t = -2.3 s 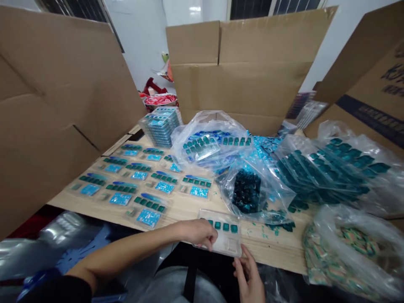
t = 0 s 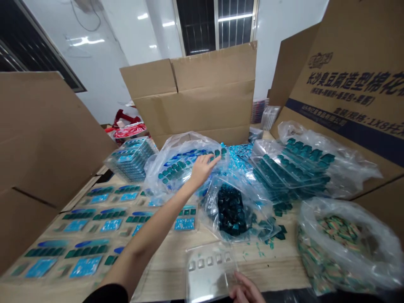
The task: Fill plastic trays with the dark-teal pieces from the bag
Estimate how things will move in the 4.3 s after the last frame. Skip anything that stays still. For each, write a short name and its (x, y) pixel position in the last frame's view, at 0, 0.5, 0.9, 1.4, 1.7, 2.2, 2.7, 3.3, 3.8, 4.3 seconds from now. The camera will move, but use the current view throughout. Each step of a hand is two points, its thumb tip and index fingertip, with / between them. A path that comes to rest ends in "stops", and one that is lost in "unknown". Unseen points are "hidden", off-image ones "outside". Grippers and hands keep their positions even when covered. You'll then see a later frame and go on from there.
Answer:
clear plastic tray: (211, 158) (208, 163) (208, 167) stops
handful of dark-teal pieces: hidden hidden hidden hidden (229, 199) (231, 213) (228, 217) (234, 274) (232, 277) (229, 279)
dark-teal square piece: hidden hidden hidden hidden hidden hidden hidden (188, 246) (186, 265) (188, 252)
left hand: (210, 164)/(217, 158) (209, 175)/(211, 171) (225, 209)/(234, 191) (236, 205)/(236, 198) (232, 205)/(237, 201) (229, 204)/(235, 202) (220, 203)/(225, 193) (188, 251)/(195, 243) (184, 270)/(194, 261) (184, 264)/(195, 260)

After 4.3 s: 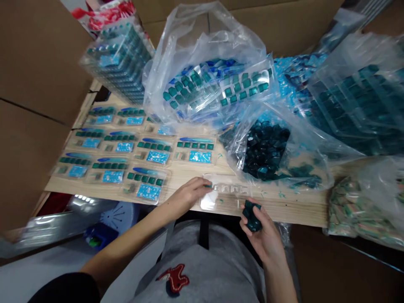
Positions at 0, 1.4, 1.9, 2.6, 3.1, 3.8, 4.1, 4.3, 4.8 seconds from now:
handful of dark-teal pieces: (252, 216) (231, 225) (250, 217) (241, 212) (242, 217) (242, 220) stops
dark-teal square piece: hidden (222, 216) (215, 184) stops
dark-teal square piece: hidden hidden hidden hidden (233, 207) (228, 213) (223, 217) (225, 214) (222, 217)
left hand: (204, 193)/(215, 192) (225, 221)/(217, 217) (218, 187)/(220, 183) (230, 205)/(236, 203) (230, 207)/(227, 209) (224, 219)/(227, 220) (221, 217)/(225, 215) (222, 217)/(229, 215) (228, 226)/(220, 218)
right hand: (253, 206)/(249, 200) (222, 219)/(224, 216) (245, 209)/(243, 204) (243, 199)/(235, 192) (234, 209)/(233, 205) (229, 214)/(231, 209) (229, 219)/(228, 212) (228, 216)/(228, 210) (227, 219)/(229, 216)

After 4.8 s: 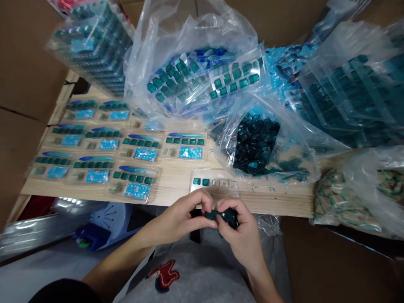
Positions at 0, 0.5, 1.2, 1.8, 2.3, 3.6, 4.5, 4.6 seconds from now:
handful of dark-teal pieces: (230, 218) (242, 212) (232, 210) (236, 214) (248, 214) (247, 218) (235, 221) (236, 222)
dark-teal square piece: (211, 215) (212, 187) (213, 184) stops
dark-teal square piece: hidden hidden hidden (227, 201) (216, 183) (224, 182) stops
dark-teal square piece: hidden hidden hidden hidden hidden (239, 212) (220, 217) (221, 218)
left hand: (217, 222)/(209, 215) (213, 191)/(213, 186) (226, 203)/(233, 197) (223, 205)/(227, 199) (223, 184)/(223, 183) (228, 208)/(237, 209) (219, 221)/(222, 218) (219, 220)/(221, 221)
right hand: (216, 215)/(218, 212) (231, 204)/(231, 200) (226, 204)/(223, 185) (224, 205)/(227, 205) (240, 200)/(240, 193) (236, 215)/(234, 209) (225, 218)/(225, 213) (222, 219)/(223, 214)

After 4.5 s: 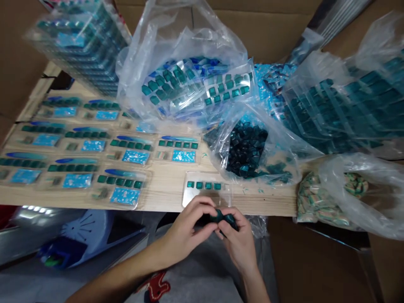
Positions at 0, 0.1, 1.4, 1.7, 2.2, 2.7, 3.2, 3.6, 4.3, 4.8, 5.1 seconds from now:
clear plastic tray: (208, 190) (208, 190) (210, 193) (208, 194) (205, 205) (183, 124) (226, 78) (228, 83) stops
clear plastic tray: hidden hidden hidden (209, 200) (209, 200) (209, 200) (209, 200) (209, 200) (209, 200) (206, 195) (204, 190)
handful of dark-teal pieces: (229, 222) (229, 223) (247, 212) (243, 213) (245, 235) (257, 230) (239, 215) (239, 207) (220, 234) (239, 223) (246, 214)
dark-teal square piece: (216, 218) (217, 219) (227, 183) (227, 183) hidden hidden hidden hidden hidden hidden hidden
dark-teal square piece: hidden hidden hidden hidden hidden hidden hidden hidden (206, 228) (222, 191) (219, 185)
left hand: (214, 222)/(217, 220) (214, 221)/(216, 222) (196, 206)/(196, 212) (192, 201)/(196, 207) (196, 215)/(206, 191) (169, 136)/(189, 103) (225, 97)/(229, 63) (206, 122)/(216, 116) (209, 235)/(201, 226) (224, 195)/(224, 193) (219, 181)/(219, 183)
right hand: (220, 219)/(219, 215) (217, 220)/(217, 216) (241, 203)/(237, 194) (236, 207)/(233, 197) (231, 222)/(228, 224) (242, 222)/(244, 212) (242, 212)/(236, 198) (241, 204)/(236, 197) (206, 230)/(210, 228) (237, 209)/(231, 203) (245, 212)/(243, 202)

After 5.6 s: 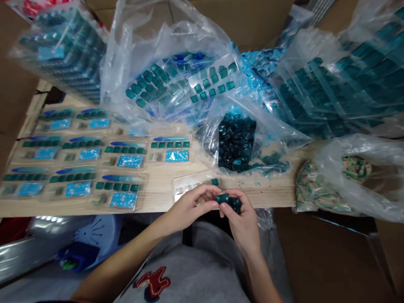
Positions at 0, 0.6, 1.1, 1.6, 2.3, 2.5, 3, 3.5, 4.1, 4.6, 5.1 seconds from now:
handful of dark-teal pieces: (232, 204) (222, 222) (222, 223) (233, 203) (231, 202) (230, 204) (223, 200) (217, 199) (208, 199) (209, 208) (204, 200)
dark-teal square piece: (222, 199) (209, 217) (207, 218) (206, 186) (200, 181) (213, 193) (211, 190) (205, 182) stops
dark-teal square piece: hidden hidden hidden hidden hidden hidden hidden hidden hidden (200, 209) (200, 184)
left hand: (216, 198)/(220, 192) (206, 219)/(206, 220) (208, 214)/(206, 213) (208, 191)/(210, 187) (200, 184)/(205, 182) (207, 191)/(211, 188) (195, 190)/(198, 184) (189, 189)/(193, 185) (195, 199)/(196, 200) (193, 208)/(201, 203) (172, 192)/(178, 188)
right hand: (221, 202)/(225, 194) (209, 223)/(206, 212) (202, 226)/(214, 228) (222, 198)/(223, 194) (222, 200)/(223, 193) (219, 201)/(219, 192) (212, 195)/(207, 188) (204, 188)/(200, 176) (199, 202)/(198, 182) (198, 210)/(198, 203) (201, 191)/(192, 187)

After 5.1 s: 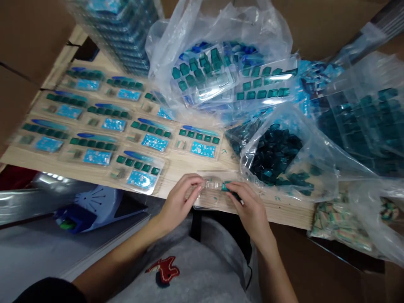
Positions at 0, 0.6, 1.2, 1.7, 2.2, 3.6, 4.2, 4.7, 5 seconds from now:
handful of dark-teal pieces: (234, 207) (229, 196) (239, 211) (234, 214) (233, 218) hidden hidden hidden hidden
dark-teal square piece: hidden hidden (224, 201) (217, 205) (217, 206) (208, 182) stops
dark-teal square piece: hidden hidden hidden hidden hidden (224, 211) (211, 218) (185, 221) (182, 225)
left hand: (199, 189)/(206, 187) (210, 195)/(219, 189) (218, 202)/(223, 201) (212, 204)/(217, 206) (216, 207)/(215, 204) (217, 212)/(227, 207) (207, 230)/(212, 214) (179, 236)/(186, 216) (176, 233)/(186, 217)
right hand: (226, 195)/(219, 189) (223, 200)/(223, 173) (228, 209)/(226, 198) (222, 209)/(219, 206) (225, 209)/(217, 206) (218, 212)/(231, 188) (211, 221)/(213, 208) (186, 234)/(196, 217) (179, 240)/(189, 228)

